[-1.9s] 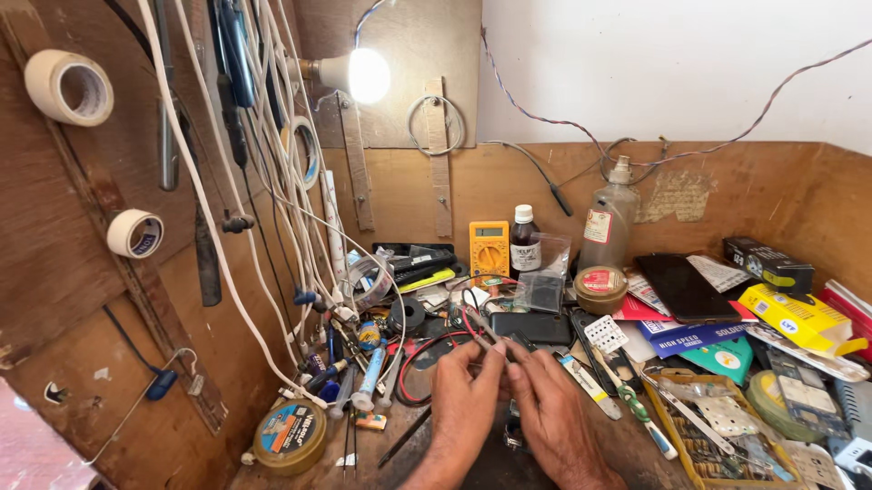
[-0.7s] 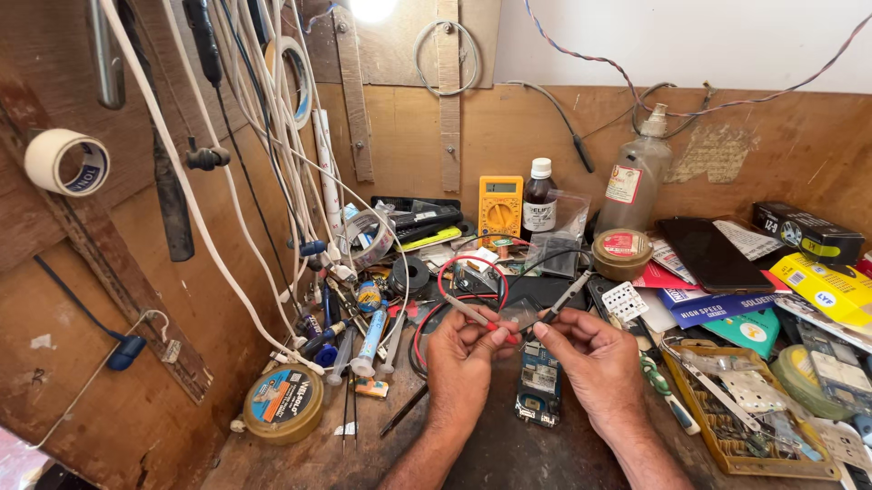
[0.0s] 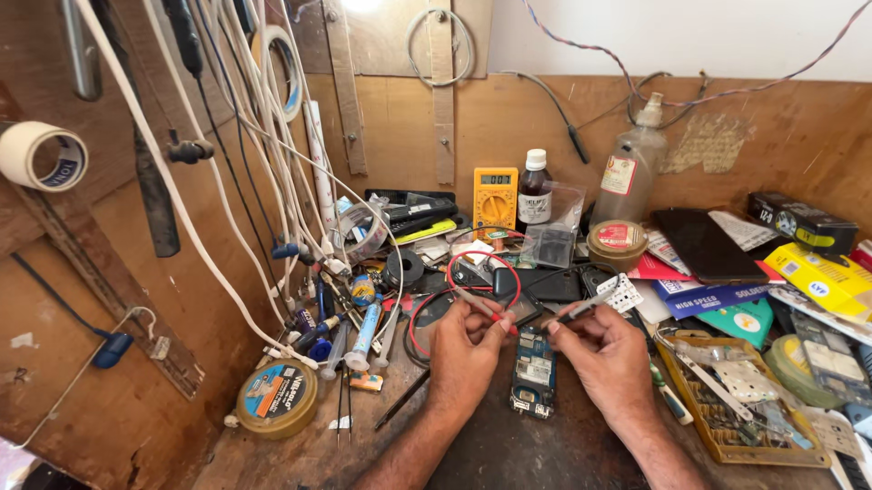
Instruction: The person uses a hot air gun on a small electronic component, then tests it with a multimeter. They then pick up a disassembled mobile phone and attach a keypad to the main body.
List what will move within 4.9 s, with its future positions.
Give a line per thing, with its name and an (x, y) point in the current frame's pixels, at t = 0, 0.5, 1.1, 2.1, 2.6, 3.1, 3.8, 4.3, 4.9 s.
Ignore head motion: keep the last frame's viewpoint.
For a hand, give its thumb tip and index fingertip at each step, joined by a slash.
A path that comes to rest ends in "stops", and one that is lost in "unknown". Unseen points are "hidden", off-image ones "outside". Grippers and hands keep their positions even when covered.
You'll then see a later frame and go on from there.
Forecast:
black multimeter probe: (580, 308) (574, 311) (576, 313) (572, 330) (590, 324) (602, 317) stops
right hand: (558, 328)/(562, 316) (551, 332)/(557, 322) (553, 334)/(558, 322) (548, 358)/(549, 349) (568, 344)/(570, 337) (576, 329)/(578, 318) (574, 330)/(576, 320) stops

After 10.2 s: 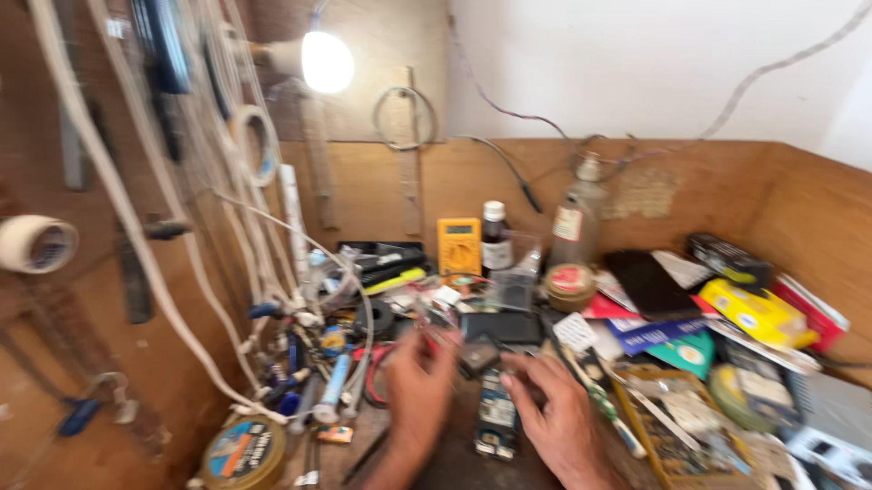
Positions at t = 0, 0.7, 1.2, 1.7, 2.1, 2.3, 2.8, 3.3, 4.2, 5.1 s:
red multimeter probe: (431, 339) (390, 336) stops
clear plastic bag: (514, 275) (514, 275) (514, 275) (514, 275) (514, 275) (514, 275) (514, 275) (516, 264) (472, 304) (538, 367)
small black LCD panel: (511, 290) (511, 290) (511, 290) (511, 290) (511, 290) (511, 290) (511, 290) (518, 279) (504, 315) (563, 351)
left hand: (455, 335)/(442, 338) (491, 361)/(466, 324) (486, 360)/(470, 330) (482, 363)/(473, 340) (474, 362)/(467, 340) (461, 361)/(454, 335) (478, 353)/(472, 331) (534, 303)/(493, 275) (512, 329)/(502, 317) (487, 333)/(511, 340)
right hand: (505, 382)/(508, 361) (538, 364)/(538, 357) (529, 369)/(532, 357) (582, 363)/(588, 350) (649, 356)/(658, 346) (648, 361)/(657, 351) (558, 389)/(561, 370) (546, 390)/(546, 374) (549, 387)/(559, 371) (586, 329)/(588, 348)

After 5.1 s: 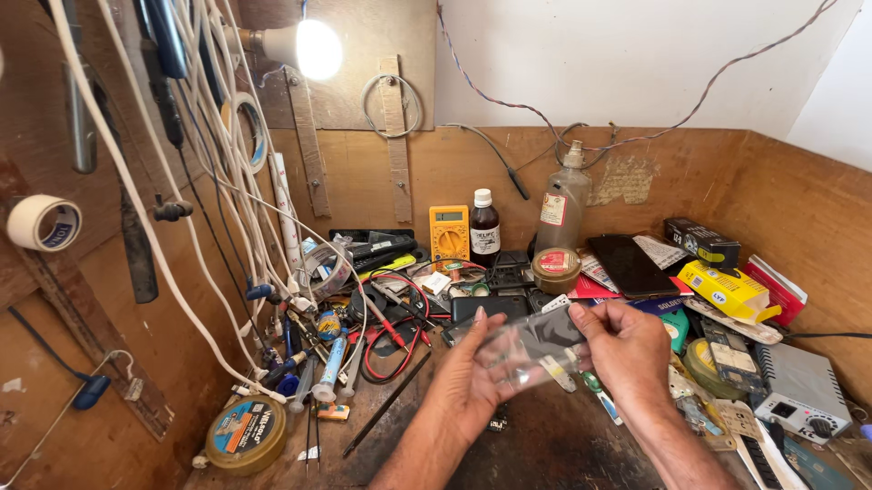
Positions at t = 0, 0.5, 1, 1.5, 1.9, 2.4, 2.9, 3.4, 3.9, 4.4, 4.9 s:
blue phone circuit board with screen: (497, 415) (497, 415) (497, 415) (497, 415) (497, 415) (497, 381) (491, 391) (485, 403) (483, 382) (477, 371) (475, 371)
white keypad membrane: (562, 310) (562, 310) (562, 310) (562, 310) (562, 310) (562, 310) (562, 310) (562, 310) (562, 310) (555, 301) (549, 293)
clear plastic bag: (529, 347) (533, 351) (560, 309) (646, 329) stops
small black LCD panel: (552, 331) (537, 337) (501, 363) (468, 354) (537, 363) (548, 383) (559, 379) (552, 368) (546, 370) (538, 368) (538, 368)
left hand: (479, 316)/(501, 323) (493, 333)/(494, 327) (486, 333)/(499, 337) (471, 344)/(464, 325) (490, 343)/(478, 333) (510, 390)/(470, 360) (494, 370)/(495, 359) (465, 432)/(475, 352) (499, 423)/(458, 339) (492, 398)/(449, 331) (480, 386)/(450, 332)
right hand: (574, 310)/(576, 328) (558, 304)/(551, 319) (606, 272)/(602, 278) (651, 312)/(683, 292) (553, 367)/(553, 359) (571, 374)/(574, 369) (579, 373)/(586, 368) (573, 378)/(580, 362) (566, 381)/(575, 368) (582, 321)/(589, 314) (567, 294)/(573, 293)

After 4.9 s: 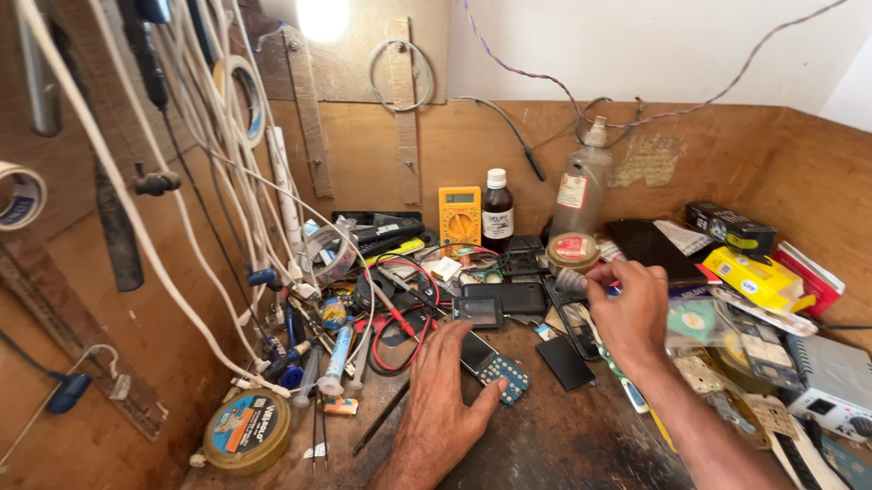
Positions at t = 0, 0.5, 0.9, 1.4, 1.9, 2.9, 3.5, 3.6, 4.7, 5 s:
blue phone circuit board with screen: (492, 366) (491, 376) (491, 376) (491, 376) (491, 376) (493, 370) (461, 312) (469, 320) (467, 311) (466, 310)
white keypad membrane: (571, 282) (499, 331) (492, 330) (502, 336) (504, 347) (531, 346) (545, 325) (543, 322) (517, 300) (500, 306)
left hand: (497, 382)/(464, 324) (486, 327)/(498, 320) (480, 331)/(491, 322) (475, 325)/(476, 319) (486, 339)/(485, 339) (495, 371)/(425, 326) (445, 301)/(450, 296) (448, 304)/(454, 297) (460, 322)/(462, 292) (456, 319)/(460, 290)
right hand: (586, 283)/(594, 281) (520, 359)/(515, 345) (522, 351)/(513, 331) (526, 335)/(527, 328) (522, 338)/(518, 323) (535, 342)/(534, 325) (550, 327)/(551, 318) (549, 326)/(550, 318) (525, 304)/(527, 298) (509, 305)/(508, 300)

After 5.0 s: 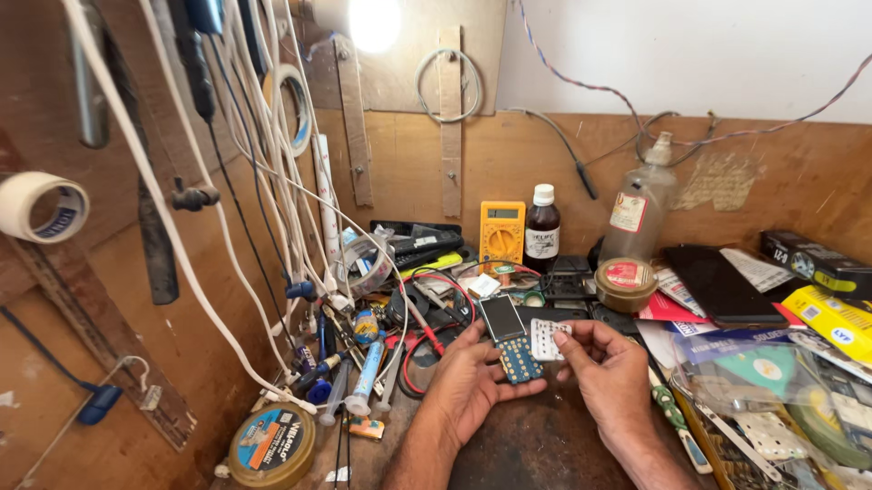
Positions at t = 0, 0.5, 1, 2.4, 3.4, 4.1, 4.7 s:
white keypad membrane: (550, 340) (544, 357) (533, 360) stops
left hand: (499, 348)/(504, 315) (501, 350)/(502, 310) (508, 370)/(507, 311) stops
right hand: (558, 336)/(557, 330) (555, 353)/(554, 349) (545, 356)/(546, 353) (543, 354)/(543, 349) (537, 358)/(538, 353) stops

